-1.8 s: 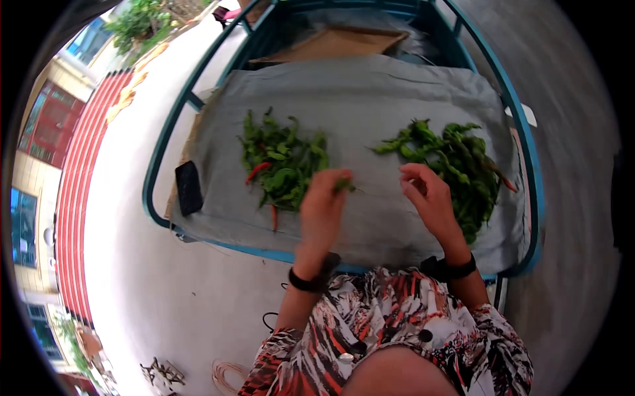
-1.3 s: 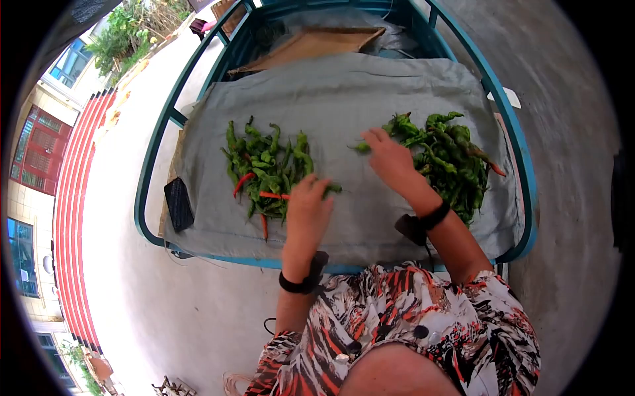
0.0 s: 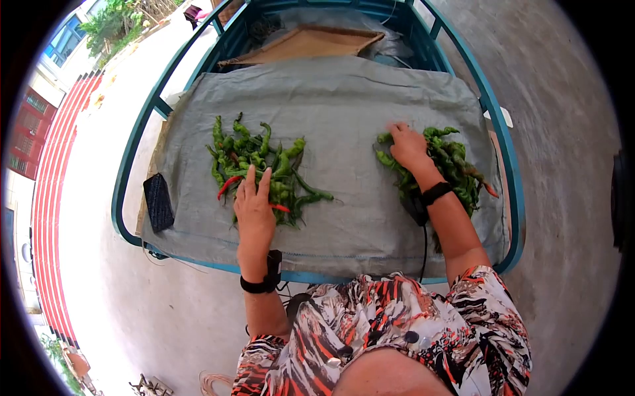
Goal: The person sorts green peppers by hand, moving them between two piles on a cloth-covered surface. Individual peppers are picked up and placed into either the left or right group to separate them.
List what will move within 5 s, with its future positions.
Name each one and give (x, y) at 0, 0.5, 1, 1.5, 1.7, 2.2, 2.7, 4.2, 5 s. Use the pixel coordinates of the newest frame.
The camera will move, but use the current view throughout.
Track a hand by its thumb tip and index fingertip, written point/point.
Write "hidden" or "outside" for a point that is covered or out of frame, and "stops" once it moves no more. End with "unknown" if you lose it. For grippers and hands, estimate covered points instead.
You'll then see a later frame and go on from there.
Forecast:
stubby green pepper: (385, 140) (344, 177) (305, 181) (305, 181) (305, 181) hidden hidden hidden hidden
wavy light green pepper: (385, 158) (385, 158) (385, 158) (378, 161) (365, 170) (309, 182) hidden hidden hidden
brownish pepper with red tip: (476, 175) (476, 175) (476, 175) (476, 175) (476, 175) (476, 175) (476, 175) (328, 196) (250, 198)
left hand: (260, 201)/(267, 172) (336, 188)/(318, 169) (274, 178)/(253, 161) (332, 207)/(330, 189) (339, 203)/(333, 188) (296, 190)/(297, 186) (253, 218)/(236, 202) (325, 188)/(307, 164) (342, 196)/(350, 168)
right hand: (397, 143)/(390, 128) (350, 184)/(340, 170) (339, 180)/(337, 149) (392, 172)/(381, 151) (375, 183)/(366, 155) (375, 201)/(362, 187) (317, 178)/(299, 162) (361, 224)/(352, 202) (405, 199)/(407, 178)

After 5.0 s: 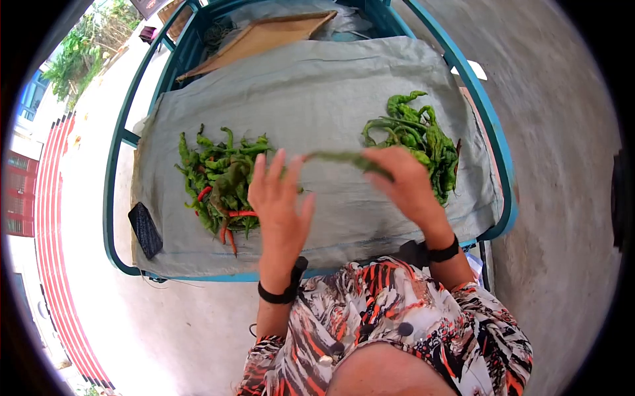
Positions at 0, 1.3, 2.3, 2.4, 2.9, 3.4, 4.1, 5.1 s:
long green pepper: (349, 159) (250, 149) hidden hidden hidden hidden hidden hidden
plump green pepper: hidden hidden hidden hidden (425, 134) (269, 199) hidden hidden
bunch of thin green peppers: hidden hidden hidden hidden hidden hidden (373, 190) (395, 179)
left hand: (301, 189)/(300, 160) (329, 207)/(333, 183) (201, 224)/(194, 213) (221, 218)/(215, 206) (310, 223)/(312, 203) (275, 218)/(253, 205) (289, 232)/(286, 211) (392, 184)/(384, 158)
right hand: (371, 178)/(368, 156) (347, 211)/(341, 189) (434, 134)/(437, 119) (420, 146)/(422, 128) (425, 141)/(430, 125) (402, 261)/(387, 233) outside (539, 395)/outside

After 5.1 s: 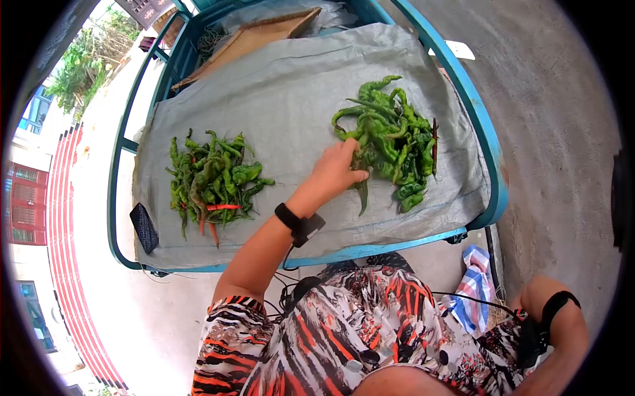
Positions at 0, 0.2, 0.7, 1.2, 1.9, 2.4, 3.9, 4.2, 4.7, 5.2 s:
bunch of thin green peppers: (361, 168) (343, 165) (268, 153) (192, 138) hidden hidden hidden hidden hidden hidden
long crooked green pepper: hidden hidden hidden hidden hidden hidden (213, 126) (200, 145) (216, 141) hidden
stubby wrinkled green pepper: hidden hidden hidden hidden hidden hidden (383, 172) (370, 180) (344, 183) (236, 127)
left hand: (365, 175)/(355, 148) (349, 155)/(330, 144) (283, 138)/(268, 130) (196, 139)/(181, 131) (367, 179)/(352, 148) (366, 173)/(361, 152) (212, 144)/(198, 142) (213, 148)/(194, 143) (332, 193)/(325, 162) (255, 149)/(242, 139)

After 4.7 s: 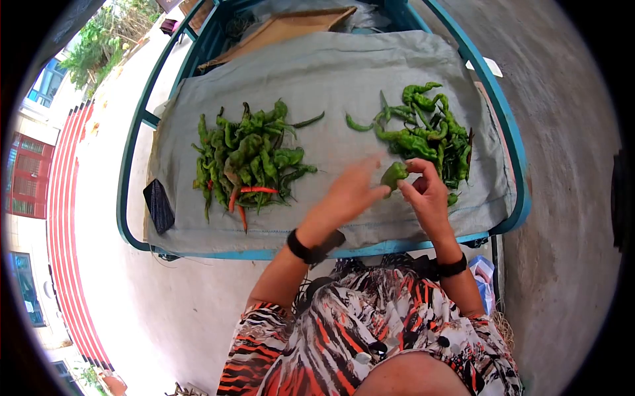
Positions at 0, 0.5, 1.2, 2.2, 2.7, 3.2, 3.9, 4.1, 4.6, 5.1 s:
stubby wrinkled green pepper: (394, 176) (284, 108) hidden hidden hidden hidden hidden hidden hidden hidden
wrinkled green pepper: hidden (447, 197) (447, 197) (447, 197) (447, 197) (447, 197) (447, 197) (456, 200) (426, 161) (268, 118)
left hand: (381, 185)/(377, 154) (301, 133)/(289, 122) (352, 133)/(353, 129) (392, 110)/(390, 104) (281, 116)/(273, 115) (268, 110)/(260, 105) (437, 208)/(446, 190) (443, 202)/(454, 188) (415, 177)/(409, 161) (284, 133)/(271, 125)
right hand: (401, 185)/(407, 163) (397, 198)/(396, 183) (397, 198)/(395, 188) (398, 196)/(394, 187) (397, 197)/(394, 188) (396, 197)/(393, 189) (379, 221)/(379, 208) (384, 220)/(387, 210) (387, 205)/(390, 200) (389, 206)/(390, 203)

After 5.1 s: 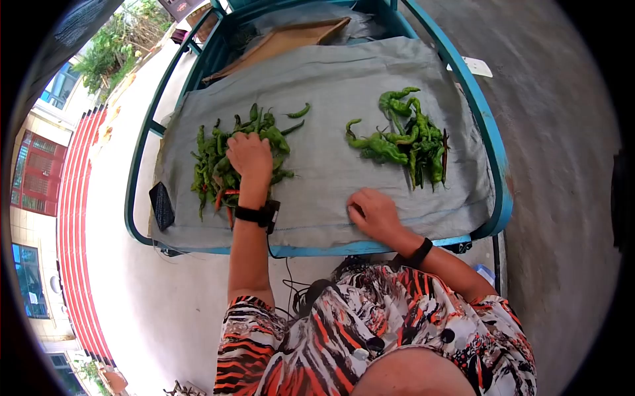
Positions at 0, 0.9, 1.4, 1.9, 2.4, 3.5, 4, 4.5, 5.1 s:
large hooked green pepper: (374, 145) (375, 153) (275, 124) (278, 125) (278, 125) hidden hidden hidden hidden
bunch of curly green peppers: (397, 101) (397, 101) (397, 101) (397, 101) (397, 101) (396, 118) (304, 108) (291, 114) (307, 126)
left hand: (264, 143)/(253, 136) (362, 168)/(365, 143) (278, 136)/(268, 120) (252, 132)/(250, 118) (258, 132)/(256, 120) (385, 126)/(389, 111) (310, 114)/(295, 107) (289, 107)/(283, 114) (289, 116)/(281, 112)

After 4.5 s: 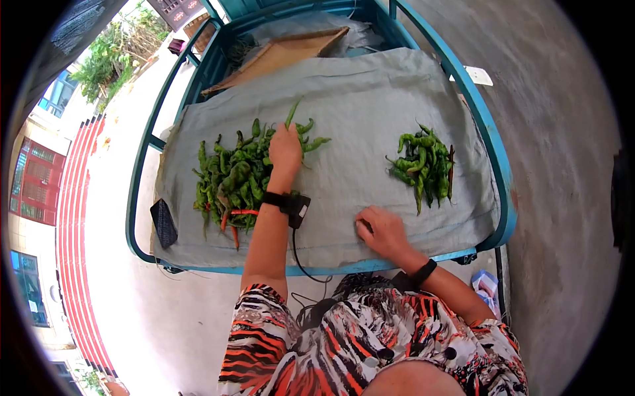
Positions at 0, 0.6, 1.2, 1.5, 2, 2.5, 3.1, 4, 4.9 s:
bunch of curly green peppers: (297, 132) (313, 144) (313, 144) (313, 144) (313, 144) (313, 144) hidden hidden hidden
bunch of light green peppers: hidden hidden hidden (423, 158) (416, 154) (402, 142) (324, 134) (317, 139) (317, 139)
left hand: (293, 124)/(288, 131) (293, 133)/(285, 129) (411, 155)/(431, 137) (415, 162)/(428, 150) (405, 155)/(409, 143) (401, 130)/(398, 132) (324, 121)/(319, 128) (375, 171)/(377, 163) (332, 202)/(332, 192)

